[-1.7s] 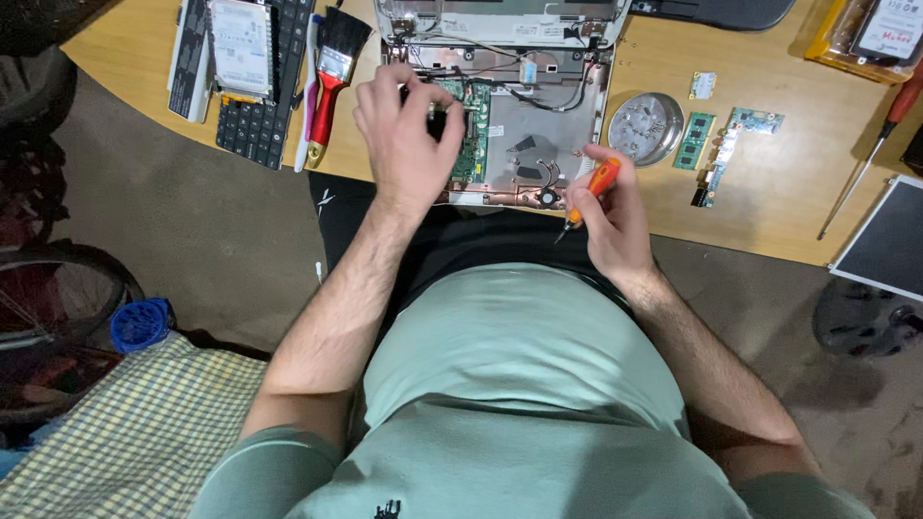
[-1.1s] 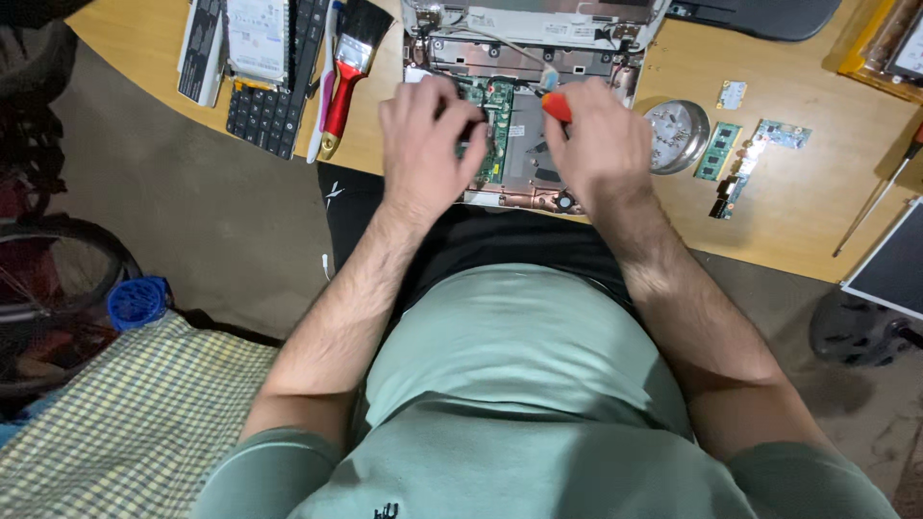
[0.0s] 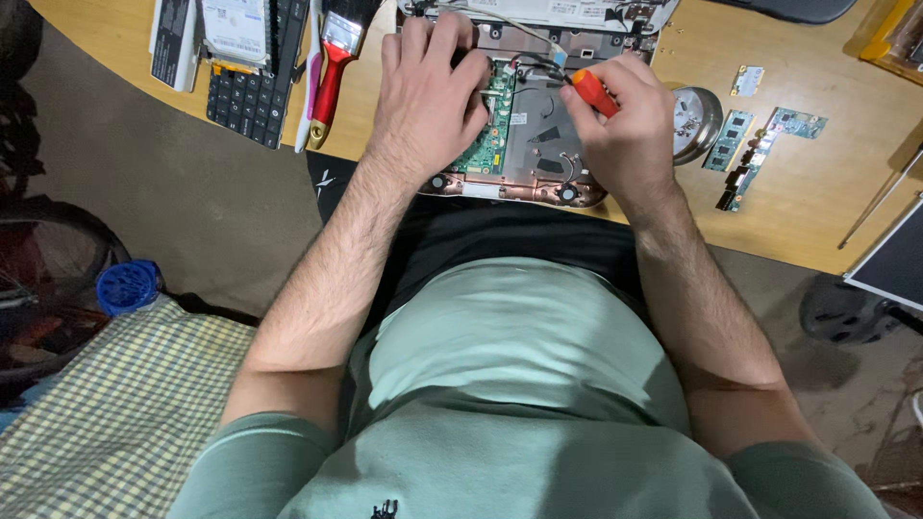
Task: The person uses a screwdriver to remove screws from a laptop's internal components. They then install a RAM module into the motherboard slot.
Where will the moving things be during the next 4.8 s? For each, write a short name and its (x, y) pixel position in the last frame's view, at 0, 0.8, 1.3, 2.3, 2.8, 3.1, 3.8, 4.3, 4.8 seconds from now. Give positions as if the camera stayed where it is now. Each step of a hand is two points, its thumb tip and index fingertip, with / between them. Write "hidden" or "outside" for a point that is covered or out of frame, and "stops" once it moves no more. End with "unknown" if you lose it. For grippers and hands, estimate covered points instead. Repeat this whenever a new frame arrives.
small orange-handled screwdriver: (588, 91) (599, 84) (577, 95) (551, 136) (552, 140) (553, 138) (555, 135) (561, 129) (578, 113)
left hand: (474, 99)/(471, 78) (469, 94)/(464, 54) (468, 102)/(463, 88) (491, 92)/(497, 95) (499, 82)/(501, 81) (496, 80)/(498, 79) (497, 78)/(500, 77) (504, 83)/(498, 70) (507, 118)/(498, 88)
right hand: (564, 89)/(579, 94) (578, 85)/(578, 90) (558, 95)/(561, 89) (552, 118)/(547, 113) (549, 121)/(545, 113) (551, 120)/(546, 112) (554, 118)/(551, 109) (556, 111)/(555, 105) (569, 109)/(565, 111)

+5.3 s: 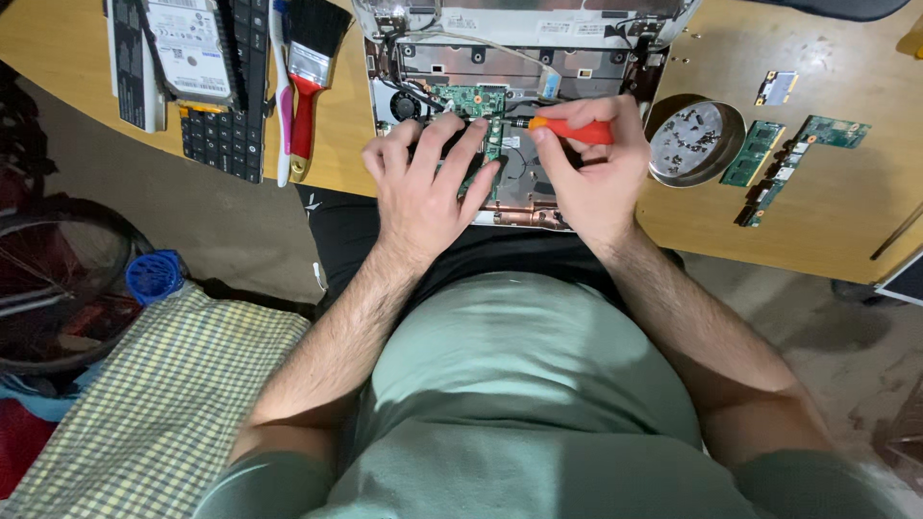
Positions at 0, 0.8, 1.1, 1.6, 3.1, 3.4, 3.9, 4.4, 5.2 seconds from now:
small orange-handled screwdriver: (558, 128) (556, 124) (556, 124) (556, 124) (588, 192) (582, 193) (513, 144) (547, 117) (549, 90)
black cable with white connector: (418, 92) (418, 92) (418, 92) (418, 92) (418, 92) (427, 103) (425, 128) (434, 123) (470, 70)
left hand: (496, 162)/(485, 125) (501, 157)/(476, 121) (506, 158)/(475, 119) (508, 163)/(476, 120) (445, 150)/(436, 151) (432, 135)/(434, 132) (401, 138)/(382, 118) (407, 142)/(392, 117) (454, 108)/(437, 89)
right hand: (537, 125)/(573, 124) (538, 122)/(571, 125) (540, 119)/(573, 126) (539, 120)/(571, 126) (567, 188)/(593, 145) (555, 187)/(553, 170) (513, 155)/(528, 153) (534, 122)/(547, 127) (534, 96)/(549, 93)

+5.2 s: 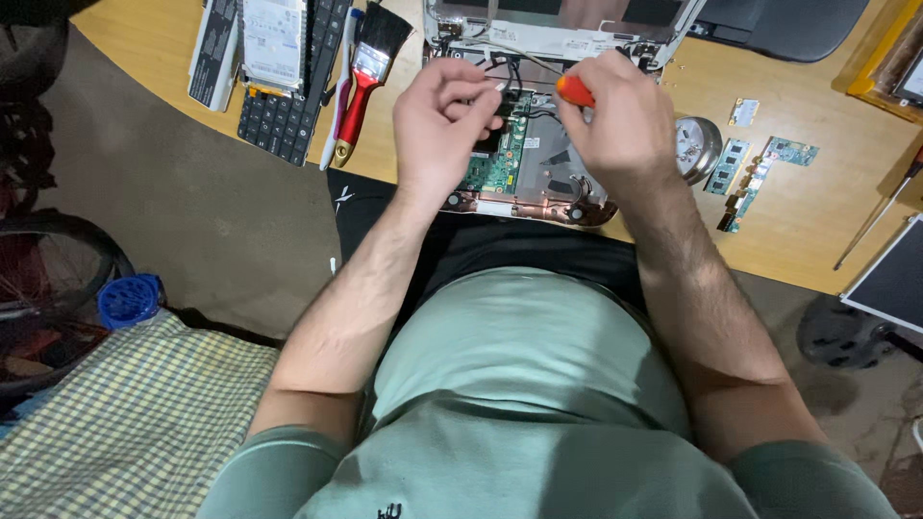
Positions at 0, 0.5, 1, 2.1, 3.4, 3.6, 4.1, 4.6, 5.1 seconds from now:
small orange-handled screwdriver: (573, 91) (575, 100) (587, 76) (499, 138) (490, 144) (491, 142) (494, 134) (491, 134) (548, 124)
black cable with white connector: (511, 69) (499, 89) (495, 83) (478, 109) (483, 101) stops
left hand: (496, 96)/(485, 78) (478, 110)/(488, 79) (509, 127)/(503, 107) (476, 126)/(467, 125) (459, 116)/(455, 103) (458, 116)/(456, 104) (459, 115)/(457, 96) (458, 120)/(454, 92) (460, 123)/(441, 76)
right hand: (560, 95)/(571, 95) (556, 102)/(561, 102) (578, 81)/(591, 76) (497, 133)/(490, 117) (488, 141)/(489, 127) (490, 138)/(491, 126) (490, 124)/(491, 123) (492, 130)/(488, 124) (524, 117)/(509, 127)

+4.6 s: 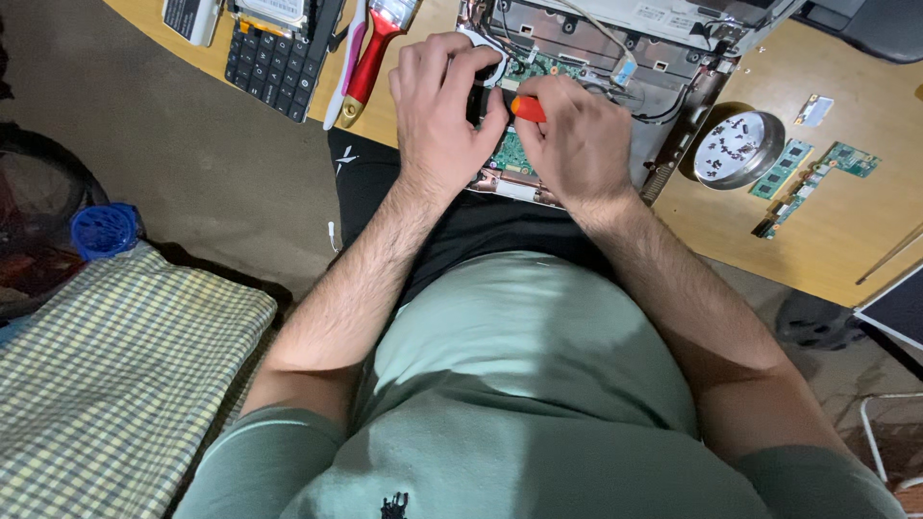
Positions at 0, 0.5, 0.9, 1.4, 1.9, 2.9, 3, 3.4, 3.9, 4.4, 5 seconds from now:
small orange-handled screwdriver: (526, 108) (605, 114) (577, 118) (569, 124) (566, 125) (567, 132) (577, 149) (706, 181) (695, 228) (714, 219) (687, 201)
left hand: (493, 91)/(493, 57) (494, 92)/(479, 34) (492, 95)/(468, 30) (492, 94)/outside (491, 96)/outside (492, 87)/(478, 4) (496, 81)/(480, 33) (529, 86)/(528, 74) (523, 96)/(545, 80) (478, 144)/(476, 137) (449, 154)/(477, 121)
right hand: (529, 104)/(525, 95) (578, 102)/(557, 111) (538, 115)/(565, 101) (531, 108)/(552, 113) (530, 105)/(554, 112) (531, 110)/(556, 121) (542, 123)/(569, 133) (673, 156)/(687, 170) (668, 216)/(685, 220) (692, 218)/(698, 214) (675, 213)/(701, 200)

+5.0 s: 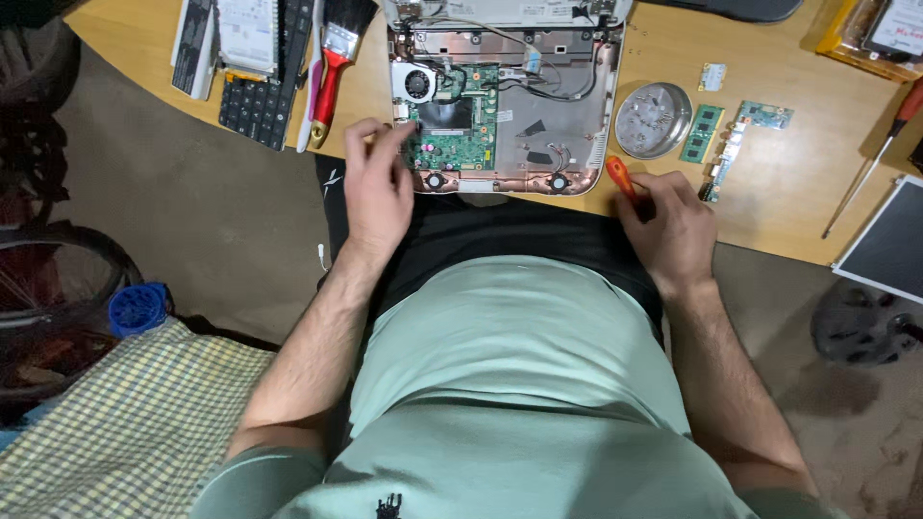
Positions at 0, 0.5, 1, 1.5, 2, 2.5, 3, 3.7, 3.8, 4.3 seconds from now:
green RAM module: (701, 134) (701, 134) (701, 134) (701, 134) (698, 141) (720, 195) (673, 208) (562, 176) (544, 178) (468, 185)
left hand: (398, 161)/(411, 125) (448, 158)/(458, 141) (607, 197)/(592, 191) (692, 162)/(722, 104) (701, 172)/(696, 111) (705, 217)/(756, 154) (661, 240)/(730, 165) (535, 176)/(538, 169) (509, 176)/(513, 170) (436, 182)/(440, 180)
right hand: (615, 194)/(631, 176) (624, 197)/(637, 191) (668, 196)/(679, 186) (702, 180)/(713, 162) (727, 190)/(729, 192) (730, 203)/(784, 154) (683, 198)/(717, 159) (586, 163)/(597, 150) (565, 160)/(570, 149) (487, 174)/(485, 165)

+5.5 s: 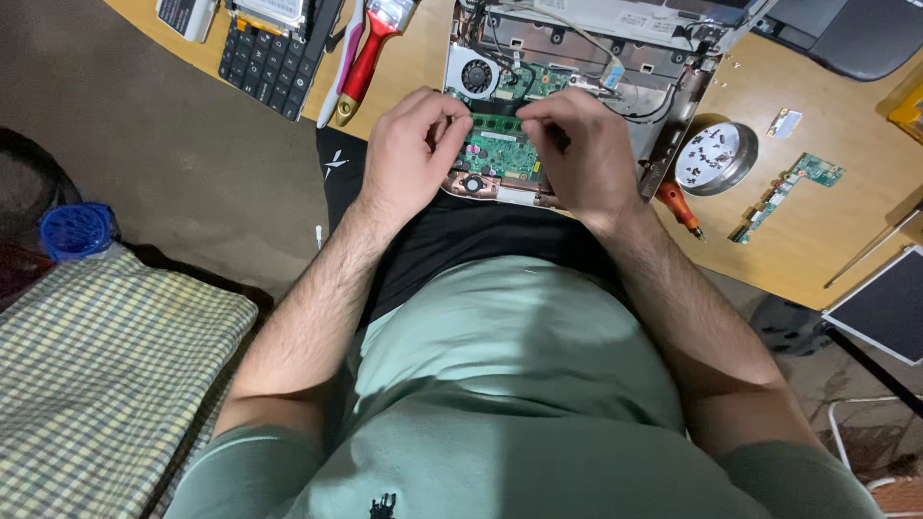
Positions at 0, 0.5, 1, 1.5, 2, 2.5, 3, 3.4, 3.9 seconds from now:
left hand: (463, 119)/(465, 122) (462, 126)/(470, 106) stops
right hand: (526, 119)/(520, 117) (529, 120)/(519, 117) (525, 142)/(523, 110) (530, 133)/(519, 106) (531, 138)/(516, 109) (531, 110)/(506, 111) (525, 101)/(514, 118) (528, 144)/(509, 114) (531, 136)/(511, 110)

